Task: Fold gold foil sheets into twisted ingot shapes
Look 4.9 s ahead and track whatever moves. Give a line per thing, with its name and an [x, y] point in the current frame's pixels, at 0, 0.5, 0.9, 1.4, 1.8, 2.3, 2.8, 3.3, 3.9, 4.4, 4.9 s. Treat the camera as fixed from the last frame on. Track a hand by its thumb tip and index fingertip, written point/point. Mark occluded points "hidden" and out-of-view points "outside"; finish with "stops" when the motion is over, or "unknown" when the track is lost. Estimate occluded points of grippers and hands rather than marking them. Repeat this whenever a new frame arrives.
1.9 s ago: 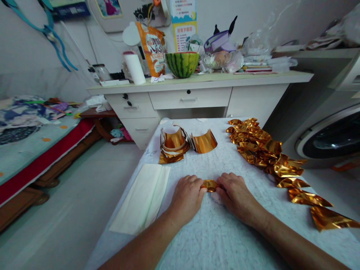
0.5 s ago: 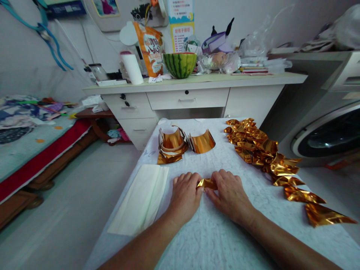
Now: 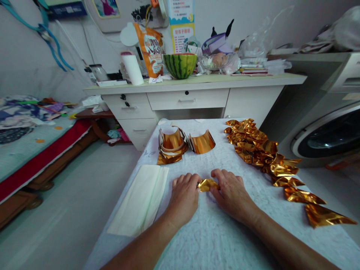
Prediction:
right hand: [214, 187]/[212, 179] [222, 186]/[215, 175] [224, 186]/[214, 175] [226, 186]/[215, 175] [222, 186]/[220, 185] [223, 188]/[220, 187] [223, 190]/[220, 190] [219, 186]/[219, 191] [220, 182]/[219, 185] [217, 188]/[216, 188] [216, 186]/[216, 188]

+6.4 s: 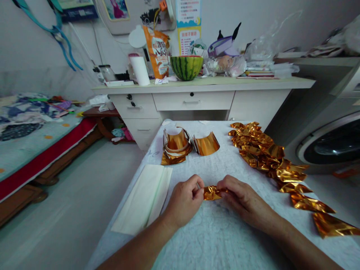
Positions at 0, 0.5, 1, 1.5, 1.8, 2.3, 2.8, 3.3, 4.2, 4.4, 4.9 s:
gold foil ingot: [212, 194] [216, 193] [218, 191] [217, 192] [217, 194] [215, 193] [216, 195] [217, 191] [213, 191] [214, 190] [237, 168]
left hand: [201, 191]/[203, 192] [203, 182]/[206, 187] [207, 190]/[206, 188] [209, 192]/[206, 190] [210, 194]/[206, 192] [210, 191]/[206, 190] [208, 194]/[207, 192] [204, 198]/[213, 200] [204, 190]/[210, 182] [206, 191]/[212, 182] [208, 199]/[210, 174]
right hand: [222, 193]/[218, 197] [229, 189]/[227, 193] [230, 188]/[228, 189] [228, 189]/[228, 189] [228, 192]/[227, 192] [227, 192]/[226, 192] [226, 193]/[226, 194] [224, 185]/[228, 189] [220, 188]/[221, 193] [222, 187]/[223, 191] [247, 170]/[246, 167]

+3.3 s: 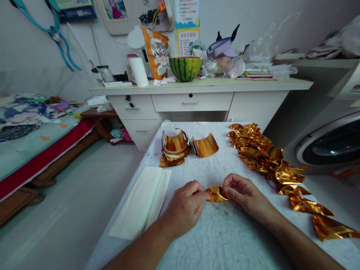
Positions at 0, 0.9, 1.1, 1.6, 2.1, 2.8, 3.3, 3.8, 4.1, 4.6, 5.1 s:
gold foil ingot: [216, 194] [212, 194] [213, 193] [235, 170] [287, 172] [282, 169] [276, 168] stops
left hand: [202, 201]/[212, 203] [202, 193]/[208, 185] [205, 194]/[210, 184] [207, 201]/[208, 176] [205, 203]/[210, 179] [204, 203]/[210, 180] [205, 203]/[212, 183] [206, 203]/[215, 194] [207, 207]/[216, 203] [212, 220]/[211, 221] [196, 167]/[199, 173]
right hand: [223, 188]/[227, 192] [218, 190]/[220, 196] [220, 189]/[221, 194] [245, 172]/[245, 168] [301, 169]/[299, 167] [296, 169]/[296, 167] [291, 167]/[291, 166] [278, 160]/[274, 159] [229, 173]/[230, 178] [216, 154]/[216, 156] [200, 160]/[200, 158]

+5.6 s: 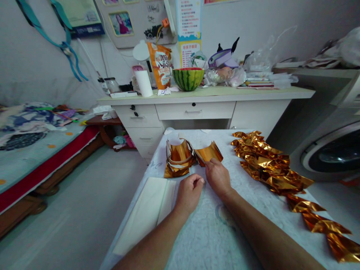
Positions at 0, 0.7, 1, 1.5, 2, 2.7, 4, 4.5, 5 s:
gold foil sheet with white back: [209, 154] [210, 154] [212, 156] [222, 180] [220, 200] [221, 211] [219, 204] [220, 209] [219, 207]
left hand: [202, 180]/[204, 186] [203, 180]/[204, 187] [203, 182]/[205, 185] [211, 188]/[213, 181] [209, 189]/[195, 168] [204, 206]/[211, 195] [209, 204]/[210, 207] [208, 205]/[210, 208] [204, 203]/[205, 207]
right hand: [208, 165]/[206, 168] [210, 166]/[208, 170] [214, 167]/[211, 170] [235, 186]/[232, 190] [235, 194]/[232, 177] [232, 214]/[223, 213] [226, 200]/[226, 207] [228, 201]/[229, 207] [233, 204]/[235, 207]

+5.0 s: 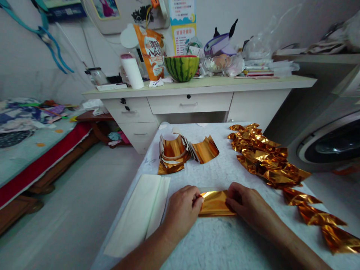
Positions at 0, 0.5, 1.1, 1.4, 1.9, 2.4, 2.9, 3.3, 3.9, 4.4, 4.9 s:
left hand: [199, 199]/[201, 203] [198, 194]/[200, 198] [198, 193]/[201, 187] [197, 193]/[200, 190] [198, 195]/[202, 194] [200, 196]/[202, 197] [203, 196]/[205, 196] [203, 196]/[203, 199] stops
right hand: [229, 199]/[231, 202] [228, 200]/[225, 200] [227, 200]/[227, 198] [227, 200]/[225, 192] [227, 196]/[224, 192] [227, 193]/[226, 193] [228, 191]/[229, 194] [228, 189]/[230, 193] stops

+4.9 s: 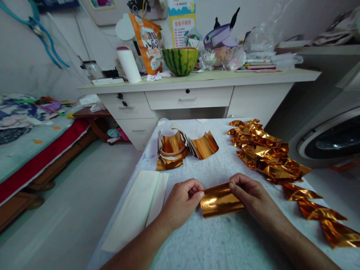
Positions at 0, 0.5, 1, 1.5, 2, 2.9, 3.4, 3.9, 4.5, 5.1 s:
left hand: [202, 194]/[204, 196] [200, 195]/[204, 198] [198, 194]/[202, 195] [203, 196]/[210, 202] [213, 216]/[210, 200] [212, 227]/[210, 201] [212, 227]/[211, 201] [214, 233]/[212, 201] [209, 213]/[211, 215] [208, 208]/[210, 212]
right hand: [227, 183]/[231, 190] [226, 184]/[227, 190] [224, 186]/[225, 190] [223, 187]/[220, 195] [218, 200]/[219, 194] [223, 209]/[225, 190] [238, 204]/[231, 183] [239, 207]/[232, 197] [233, 207]/[228, 210] [234, 209]/[226, 212]

